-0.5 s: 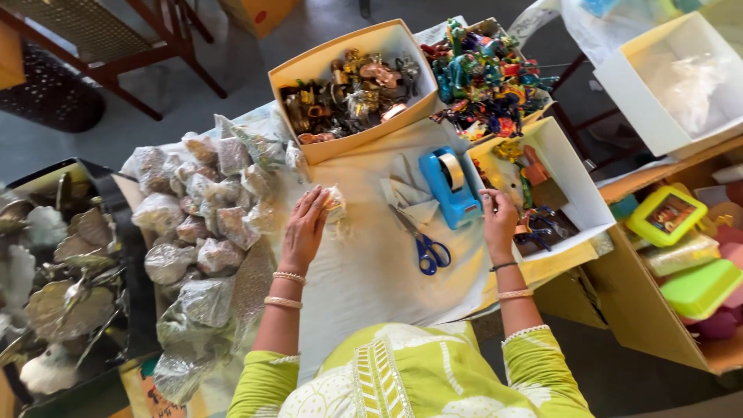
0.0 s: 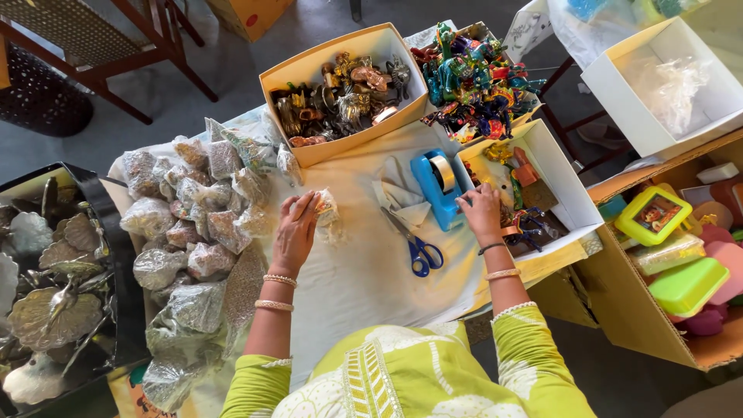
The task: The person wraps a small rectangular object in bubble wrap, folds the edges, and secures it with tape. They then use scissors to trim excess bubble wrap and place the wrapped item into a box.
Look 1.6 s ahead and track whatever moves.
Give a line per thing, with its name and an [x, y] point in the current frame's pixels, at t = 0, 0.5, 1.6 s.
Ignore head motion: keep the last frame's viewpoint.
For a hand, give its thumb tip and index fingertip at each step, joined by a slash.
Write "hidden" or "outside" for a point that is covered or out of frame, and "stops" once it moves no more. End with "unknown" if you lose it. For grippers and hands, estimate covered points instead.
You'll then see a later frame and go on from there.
strip of clear tape: hidden [463, 193] [416, 223]
right hand: [458, 201]/[462, 200] [466, 199]/[467, 202] [414, 226]/[416, 228]

